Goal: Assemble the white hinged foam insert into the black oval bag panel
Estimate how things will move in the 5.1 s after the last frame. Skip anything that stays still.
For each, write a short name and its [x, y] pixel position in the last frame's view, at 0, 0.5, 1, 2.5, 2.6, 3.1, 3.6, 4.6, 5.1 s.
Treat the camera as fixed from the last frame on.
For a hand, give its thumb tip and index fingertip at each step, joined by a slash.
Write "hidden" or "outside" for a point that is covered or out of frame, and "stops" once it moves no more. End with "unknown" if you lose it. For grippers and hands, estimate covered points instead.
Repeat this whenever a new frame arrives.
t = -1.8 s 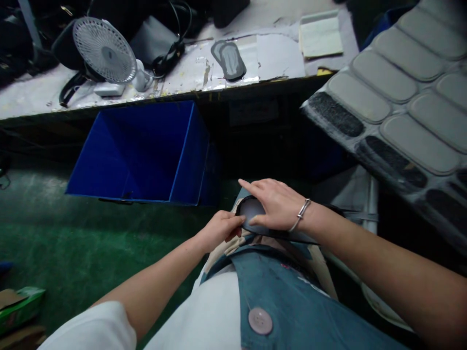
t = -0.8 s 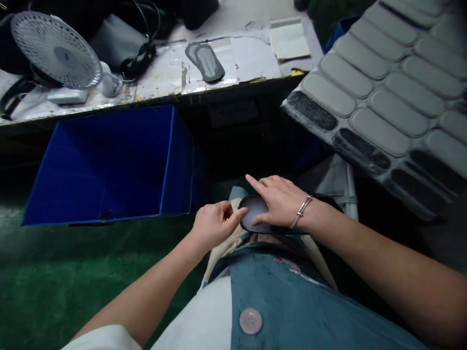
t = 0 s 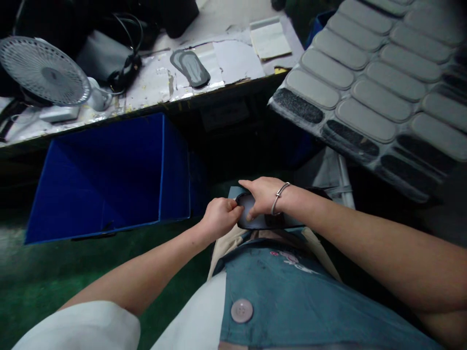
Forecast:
black oval bag with white hinged insert: [276, 212] [283, 210] [285, 209] [274, 210] stops
left hand: [243, 209]/[234, 220] [244, 214]/[235, 233] [242, 216]/[236, 231] [238, 203]/[232, 213] [239, 203]/[232, 213] [244, 217]/[231, 204] [244, 224]/[232, 200] [246, 242]/[262, 227] [253, 247]/[264, 234]
right hand: [249, 219]/[239, 181] [254, 222]/[258, 219] [256, 223]/[252, 221] [326, 199]/[323, 205] [325, 200]/[321, 206] [324, 205]/[320, 196] [324, 209]/[319, 195] [321, 231]/[304, 221] [315, 237]/[303, 233]

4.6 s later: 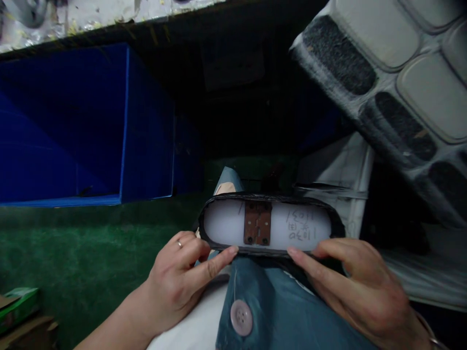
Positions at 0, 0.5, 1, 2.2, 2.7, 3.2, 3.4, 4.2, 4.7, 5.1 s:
left hand: [209, 264]/[233, 251] [216, 273]/[236, 259] [215, 279]/[239, 258] [206, 268]/[226, 249] [215, 237]/[206, 205] unknown
right hand: [319, 269]/[298, 253] [308, 275]/[292, 268] [309, 274]/[290, 268] [349, 265]/[343, 249] [354, 242]/[357, 214] [302, 273]/[287, 262] [302, 279]/[289, 269] [299, 276]/[286, 270] [286, 278]/[271, 268] [285, 277]/[271, 269]

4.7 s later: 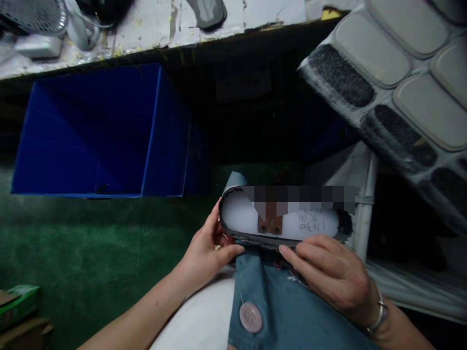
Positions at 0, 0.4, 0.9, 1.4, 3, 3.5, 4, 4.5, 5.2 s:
left hand: [244, 246]/[223, 201] [230, 245]/[249, 233] [236, 249]/[253, 243] [226, 206]/[224, 199] [218, 209]/[218, 224] [217, 219]/[218, 232] [222, 213]/[225, 213] [223, 212]/[221, 210] [229, 216]/[227, 208]
right hand: [295, 262]/[282, 249] [295, 260]/[283, 252] [308, 259]/[301, 253] [335, 214]/[331, 204] unknown

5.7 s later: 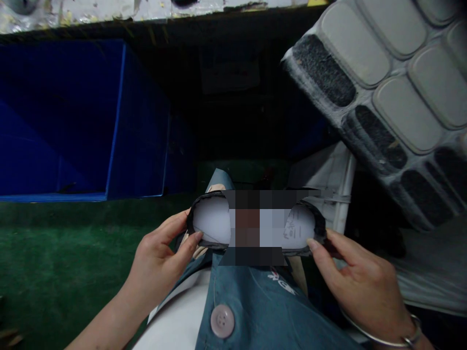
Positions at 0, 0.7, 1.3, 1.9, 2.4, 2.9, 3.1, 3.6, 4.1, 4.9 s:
left hand: [200, 233]/[201, 210] [214, 274]/[238, 256] [196, 219]/[196, 196] [200, 203]/[206, 190] [202, 203]/[206, 189] [191, 227]/[191, 247] [193, 223]/[195, 250] [199, 233]/[191, 254] [195, 214]/[194, 203] [197, 210]/[195, 203]
right hand: [312, 245]/[317, 225] [279, 270]/[264, 261] [319, 226]/[325, 199] [317, 214]/[309, 214] [318, 216]/[313, 217] unknown

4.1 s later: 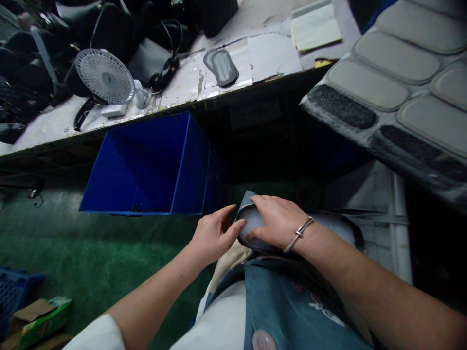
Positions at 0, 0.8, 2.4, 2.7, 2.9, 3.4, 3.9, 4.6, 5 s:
black oval bag with white hinged insert: [288, 229] [288, 230] [292, 232] [292, 232] [290, 232] [288, 230] [289, 232] [306, 231] [283, 231]
left hand: [243, 221]/[240, 214] [244, 218]/[240, 214] [239, 226]/[242, 231] [244, 226]/[234, 241] [245, 221]/[231, 235] [257, 212]/[253, 194] [258, 203]/[264, 201] [219, 214]/[227, 208] [252, 214]/[256, 201]

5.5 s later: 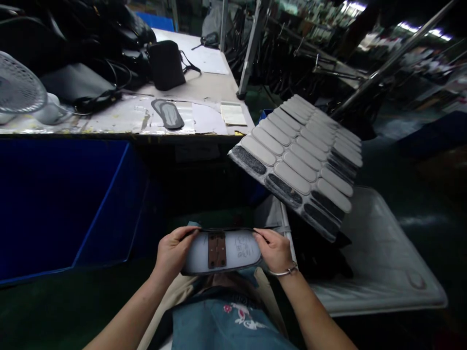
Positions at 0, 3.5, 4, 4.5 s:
black oval bag with white hinged insert: [218, 250] hidden [219, 235] [219, 251]
gray oval panel: [257, 151] [272, 148] [255, 141] hidden
right hand: [256, 234]/[252, 230] [278, 125]/[271, 132] [255, 145]/[255, 149] unknown

